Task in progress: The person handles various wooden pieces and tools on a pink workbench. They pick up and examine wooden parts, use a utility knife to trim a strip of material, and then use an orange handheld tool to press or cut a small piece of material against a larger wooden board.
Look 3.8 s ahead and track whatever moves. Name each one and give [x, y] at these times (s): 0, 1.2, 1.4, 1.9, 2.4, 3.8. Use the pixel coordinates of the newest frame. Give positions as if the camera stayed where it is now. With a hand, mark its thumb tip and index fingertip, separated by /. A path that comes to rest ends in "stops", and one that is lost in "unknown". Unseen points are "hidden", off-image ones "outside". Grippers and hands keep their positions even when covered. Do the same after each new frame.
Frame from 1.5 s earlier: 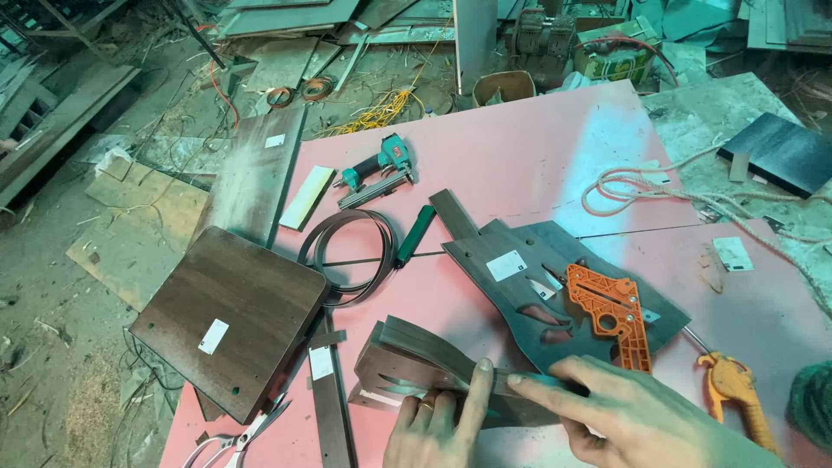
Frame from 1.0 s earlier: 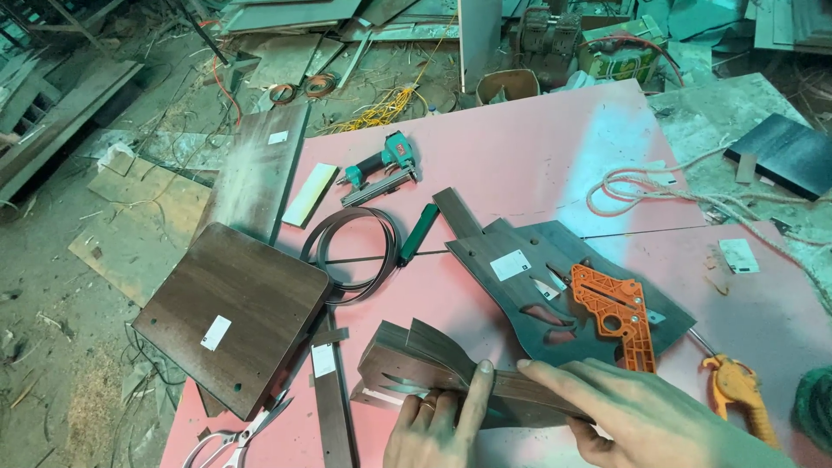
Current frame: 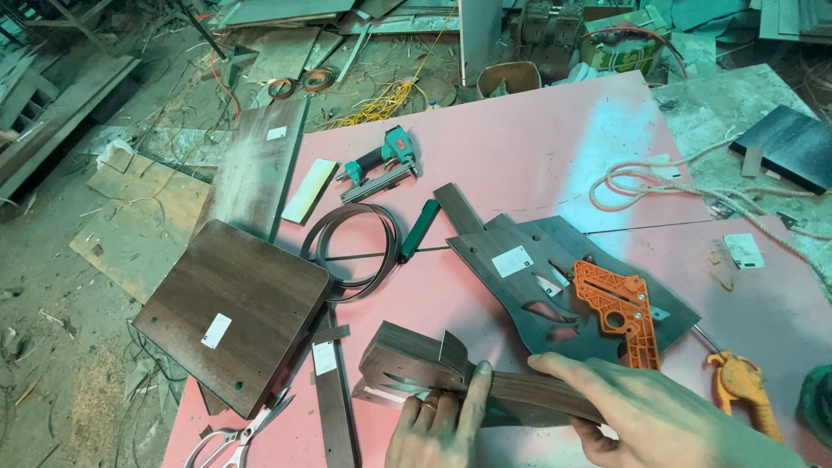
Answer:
brown wooden panel with leaf cutout: [455, 386] [487, 407] [452, 343] [353, 350] [361, 380] [390, 267]
right hand: [581, 433]/[533, 358] [579, 451]/[576, 320] [567, 344]/[563, 212] [527, 388]/[442, 260] [528, 444]/[470, 315] [426, 287]/[436, 183]

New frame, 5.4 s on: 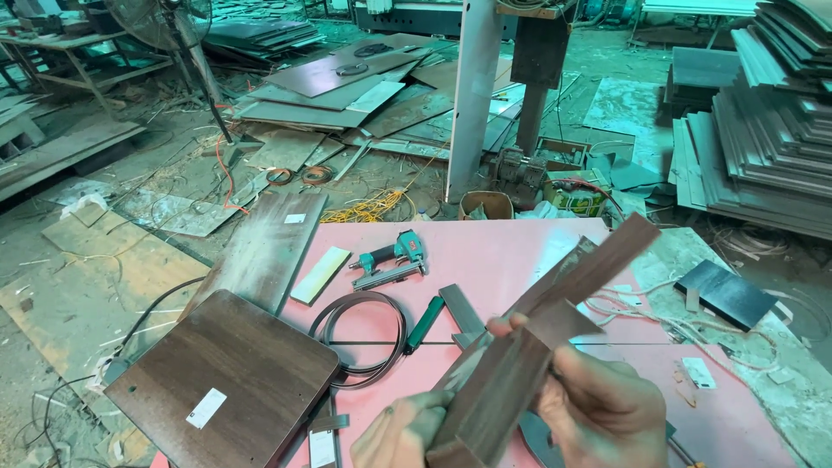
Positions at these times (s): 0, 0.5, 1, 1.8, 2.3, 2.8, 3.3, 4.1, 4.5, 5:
brown wooden panel with leaf cutout: [501, 374] [465, 368] [477, 367] [473, 384] [498, 387] [487, 394] [504, 392] [505, 406] [499, 398] [492, 386]
silver metal scissors: outside outside outside outside outside outside [295, 461] [436, 324] [434, 320] [441, 310]
left hand: [447, 411]/[450, 407] [402, 348]/[395, 332] [407, 355]/[401, 340] [414, 348]/[411, 347] outside/[397, 454] unknown
right hand: [539, 380]/[541, 339] [596, 296]/[634, 242] [479, 298]/[624, 231] [467, 280]/[577, 232] [493, 338]/[514, 290] [489, 335]/[498, 279] [482, 351]/[485, 290] [476, 343]/[480, 307] [470, 337]/[475, 314] [467, 329]/[470, 292]

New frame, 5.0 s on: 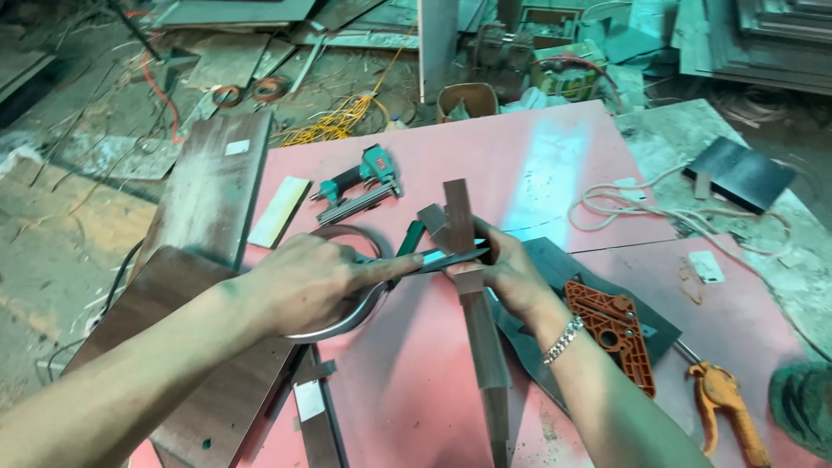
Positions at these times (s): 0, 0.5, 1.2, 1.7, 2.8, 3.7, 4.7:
brown wooden panel with leaf cutout: [478, 331] [480, 331] [451, 358] [436, 360] [412, 334] [510, 323] [488, 313]
silver metal scissors: [397, 270] [360, 238] [280, 281] [279, 320] [291, 308] hidden [393, 368]
left hand: [362, 290]/[423, 260] [346, 271]/[381, 206] [335, 312]/[303, 266] [266, 368]/[299, 283] [253, 348]/[300, 284] unknown
right hand: [443, 270]/[443, 223] [453, 275]/[458, 211] [487, 373]/[501, 324] [411, 412]/[413, 336] [423, 407]/[413, 328] [560, 280]/[552, 267] [516, 293]/[508, 285]

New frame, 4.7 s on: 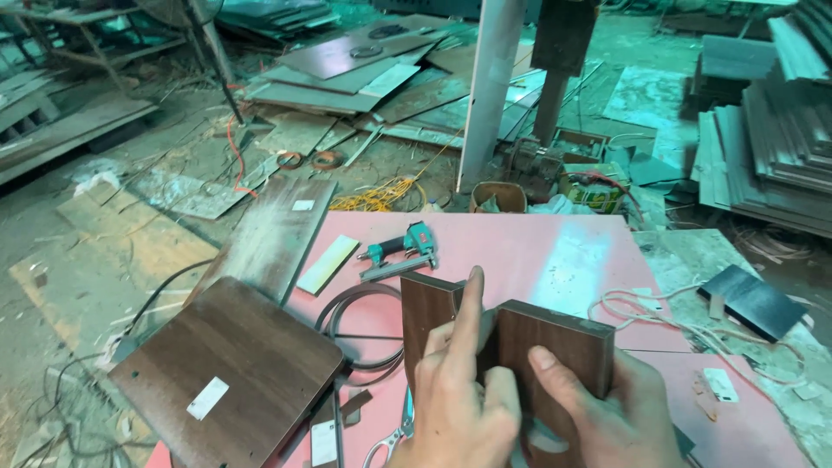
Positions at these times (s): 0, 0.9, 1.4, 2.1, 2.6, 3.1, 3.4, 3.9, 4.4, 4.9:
brown wooden panel with leaf cutout: [510, 371] [530, 393] [309, 349] [239, 372] stops
silver metal scissors: [402, 432] [402, 432] [402, 432] [402, 432] [408, 437] outside [319, 387] [353, 309] [456, 428] [386, 333]
long loop of brown edge banding: [361, 333] [361, 333] [361, 333] [361, 333] [354, 333] [387, 335] [400, 320] [367, 371] [480, 318] [452, 318]
left hand: [486, 373]/[472, 266] [464, 353]/[447, 291] [233, 355]/[234, 365] [238, 406]/[240, 408] [408, 464]/[406, 435] outside [359, 404]/[346, 391] [395, 316]/[382, 311] [462, 447]/[465, 420] [368, 374]/[413, 316]
right hand: [536, 355]/[529, 350] [528, 317]/[515, 321] [604, 364]/[612, 352] [421, 352]/[431, 348] [393, 357]/[414, 357] [434, 321]/[438, 319] [465, 317]/[468, 310] [429, 415]/[421, 397] [484, 220]/[467, 221] [477, 328]/[459, 342]

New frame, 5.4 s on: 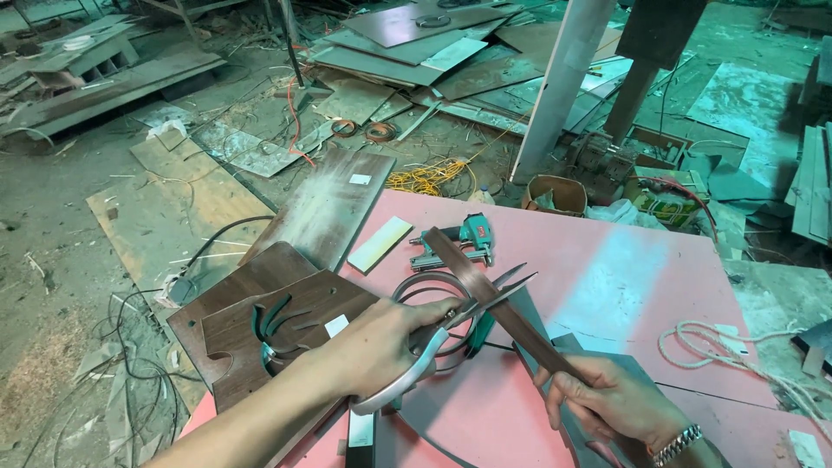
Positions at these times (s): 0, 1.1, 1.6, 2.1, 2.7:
silver metal scissors: [458, 316] [403, 419] [372, 431] [348, 439] outside
long loop of brown edge banding: [539, 351] [630, 402] [462, 350] [453, 336] [453, 336]
short curved brown edge banding strip: hidden [445, 310] [435, 322] [449, 380] outside
left hand: [450, 363]/[457, 332] [390, 429]/[420, 425] unknown
right hand: [555, 374]/[538, 385] [582, 337]/[571, 342] [458, 329]/[451, 309] [485, 378]/[473, 372] outside

